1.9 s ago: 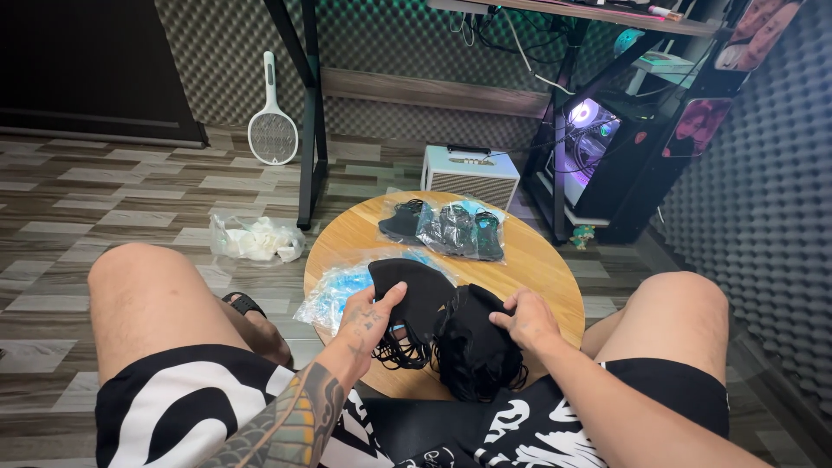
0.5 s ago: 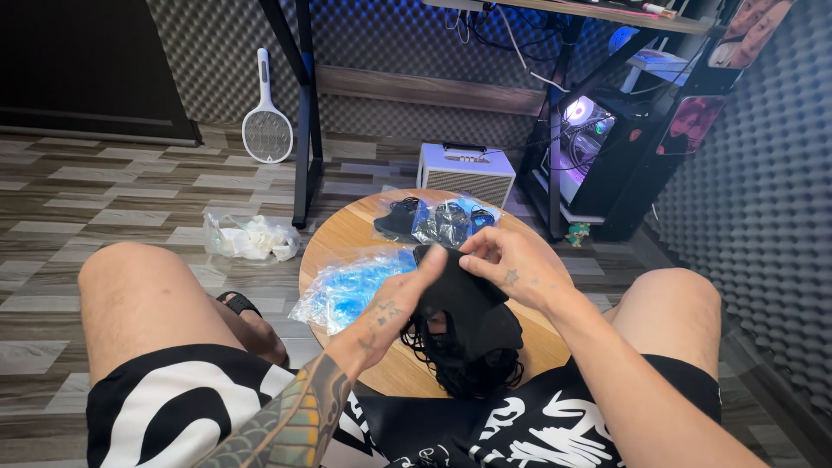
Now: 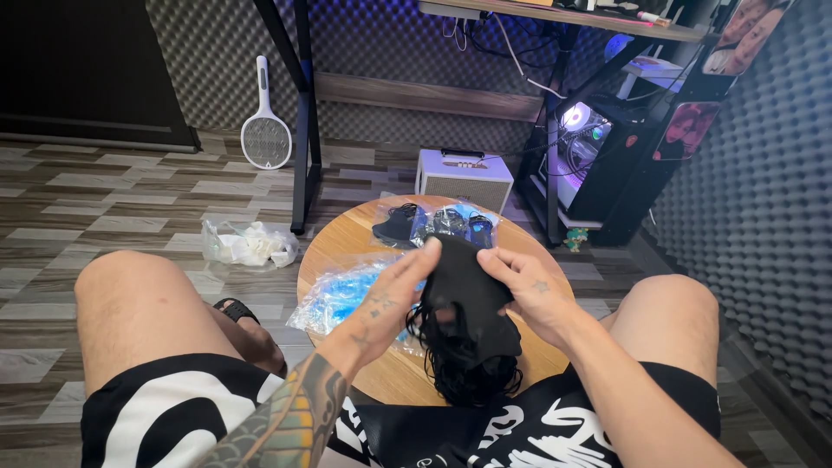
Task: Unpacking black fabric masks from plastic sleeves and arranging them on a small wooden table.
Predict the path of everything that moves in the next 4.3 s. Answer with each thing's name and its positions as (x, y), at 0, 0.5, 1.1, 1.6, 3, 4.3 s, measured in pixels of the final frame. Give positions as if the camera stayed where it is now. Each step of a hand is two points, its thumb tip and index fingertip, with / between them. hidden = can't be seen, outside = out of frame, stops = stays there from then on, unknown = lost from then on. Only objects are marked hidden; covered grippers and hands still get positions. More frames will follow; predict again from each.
stack of black fabric masks: (462, 286) (468, 294) (466, 310) (484, 314) (465, 305) (475, 271)
clear plastic sleeve: hidden hidden hidden hidden (409, 273) (411, 248)
left hand: (455, 243)/(450, 250) (442, 233)/(450, 233) (452, 296)/(446, 295) (353, 326)/(298, 328) (380, 243)/(364, 233) (384, 218)/(374, 221)
right hand: (480, 256)/(467, 267) (483, 269)/(468, 273) (489, 287)/(476, 298) (501, 294)/(491, 301) (475, 284)/(477, 287) (482, 252)/(489, 250)

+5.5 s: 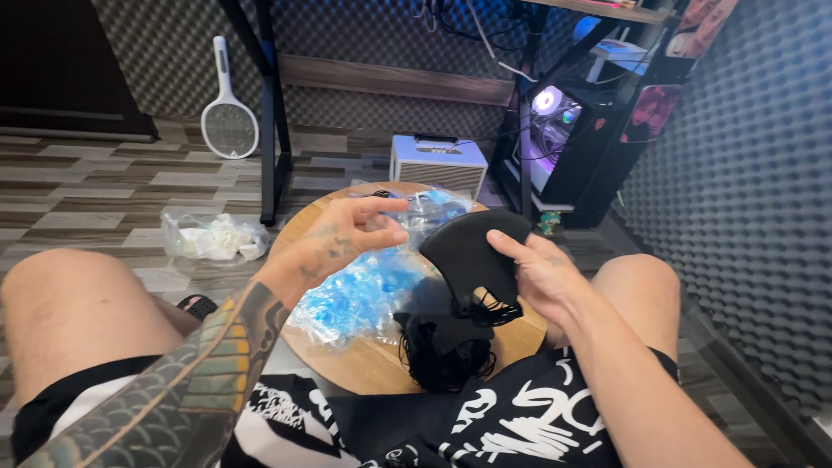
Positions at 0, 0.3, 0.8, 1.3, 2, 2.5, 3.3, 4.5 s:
stack of black fabric masks: (473, 257) (497, 214) (461, 206) (436, 243) (413, 281) (411, 287) (409, 291) (434, 256)
clear plastic sleeve: (413, 247) (403, 242) (414, 256) (422, 277) (416, 266) (414, 271) (414, 271) (425, 248)
left hand: (406, 239)/(408, 205) (400, 245)/(403, 201) (428, 250)/(436, 183) (424, 260)/(431, 215) (420, 259)/(448, 139) (423, 259)/(431, 177) (419, 271)/(434, 188) (418, 235)/(387, 221)
right hand: (484, 234)/(482, 234) (488, 193)/(491, 191) (439, 197)/(434, 197) (453, 229)/(436, 226) (424, 248)/(417, 258) (422, 244)/(425, 246) (447, 224)/(455, 253) (464, 256)/(462, 256)

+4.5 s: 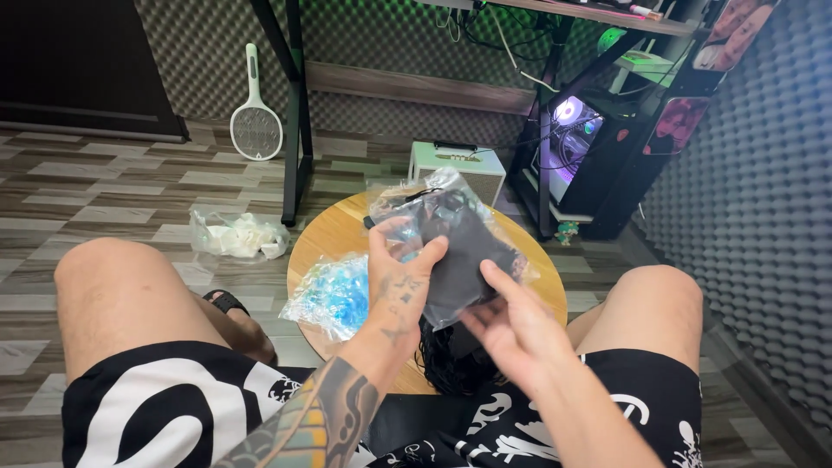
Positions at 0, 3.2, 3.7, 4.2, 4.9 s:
left hand: (443, 237)/(413, 223) (346, 278)/(337, 270) (348, 281)/(338, 273) (344, 280)/(339, 275) (364, 303)/(356, 299)

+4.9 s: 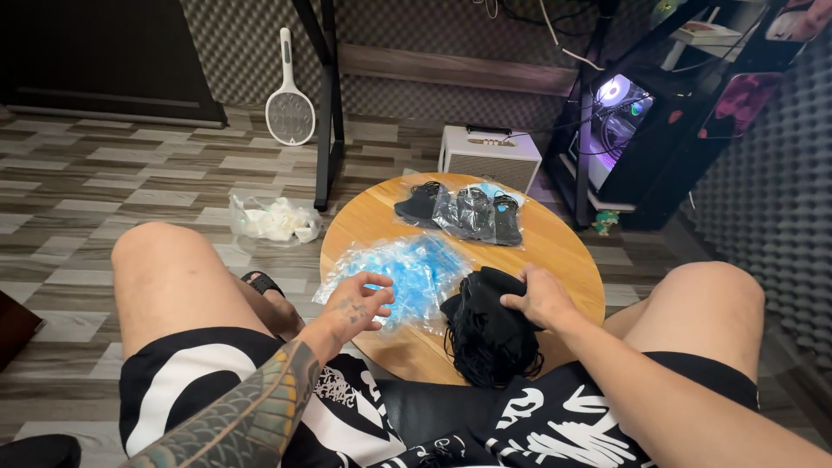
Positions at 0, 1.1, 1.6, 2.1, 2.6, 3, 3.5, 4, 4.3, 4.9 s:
stack of black fabric masks: (497, 291) (462, 271) (414, 297) (415, 294) (426, 297) (440, 298) (421, 291) (419, 292) (412, 288) (441, 300)
black fabric mask: hidden hidden (491, 305) (507, 291) (453, 302) hidden hidden hidden hidden hidden
black fabric mask: hidden hidden hidden hidden hidden hidden (485, 304) (495, 299) (498, 297) (449, 298)
left hand: (397, 291)/(389, 286) (458, 255)/(459, 261) (404, 278)/(395, 273) (404, 283)/(400, 275) (424, 255)/(421, 275) (438, 286)/(437, 271) (410, 278)/(411, 271) (408, 281)/(406, 273) (404, 278)/(405, 271) (438, 283)/(441, 271)
right hand: (502, 302)/(519, 288) (475, 240)/(470, 239) (498, 316)/(520, 300) (531, 280)/(532, 276) (460, 278)/(460, 274) (455, 283)/(460, 272) (499, 306)/(520, 299) (517, 290)/(526, 284) (514, 275)/(511, 266) (463, 281)/(464, 270)

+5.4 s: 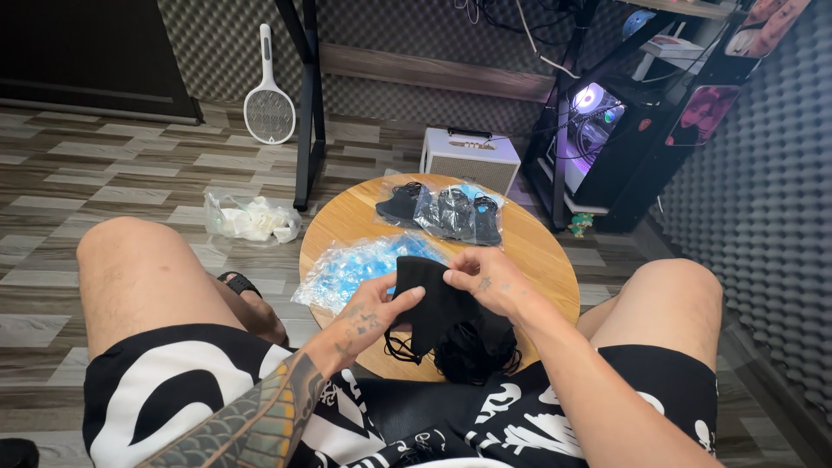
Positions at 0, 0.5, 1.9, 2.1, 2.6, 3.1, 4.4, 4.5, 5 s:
stack of black fabric masks: (432, 299) (409, 293) (403, 274) (401, 268) (435, 267) (446, 261) (414, 277) (407, 282) (402, 282)
black fabric mask: hidden (482, 310) (468, 288) (459, 276) (455, 272) (459, 267) hidden hidden hidden
left hand: (433, 286)/(434, 280) (402, 284)/(401, 278) (407, 272)/(406, 272) (408, 259)/(411, 262) (437, 260)/(439, 264) (411, 218)/(448, 248) (408, 267)/(396, 256) (401, 272)/(387, 262) (397, 275)/(381, 263)
right hand: (448, 279)/(449, 275) (495, 308)/(511, 294) (483, 270)/(492, 263) (477, 251)/(484, 245) (466, 248)/(473, 249) (473, 243)/(478, 241) (502, 284)/(513, 282) (498, 301)/(518, 288) (500, 316)/(517, 299)

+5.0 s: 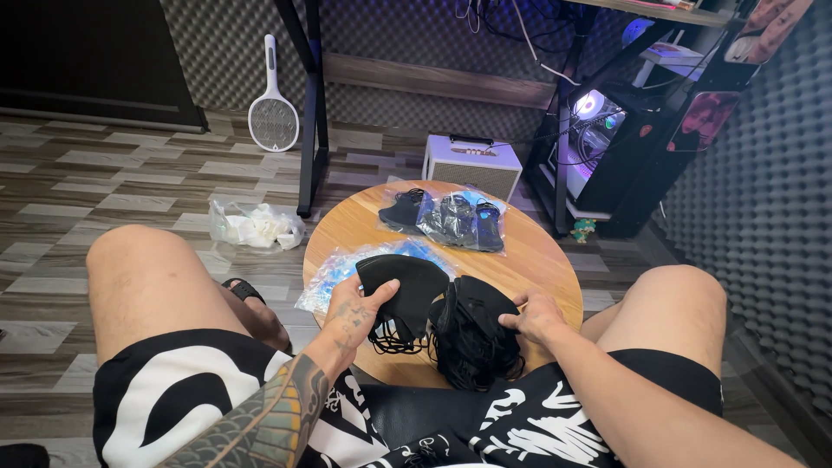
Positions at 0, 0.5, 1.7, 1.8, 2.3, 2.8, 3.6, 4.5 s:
stack of black fabric masks: (404, 286) (405, 288) (427, 267) (451, 261) (466, 260) (467, 243) (467, 263) (410, 288)
black fabric mask: (486, 309) (497, 293) (482, 257) (473, 258) hidden hidden hidden hidden
left hand: (399, 279)/(383, 268) (400, 280)/(380, 268) (419, 216)/(440, 243) (448, 215)/(457, 252) (471, 257)/(468, 236) (456, 242)/(428, 194) (456, 272)/(445, 233) (403, 293)/(412, 269)
right hand: (501, 320)/(518, 303) (522, 295)/(527, 291) (515, 240)/(508, 236) (503, 244)/(495, 239) (499, 251)/(497, 243) (467, 251)/(494, 253) (456, 295)/(473, 255) (497, 320)/(513, 306)

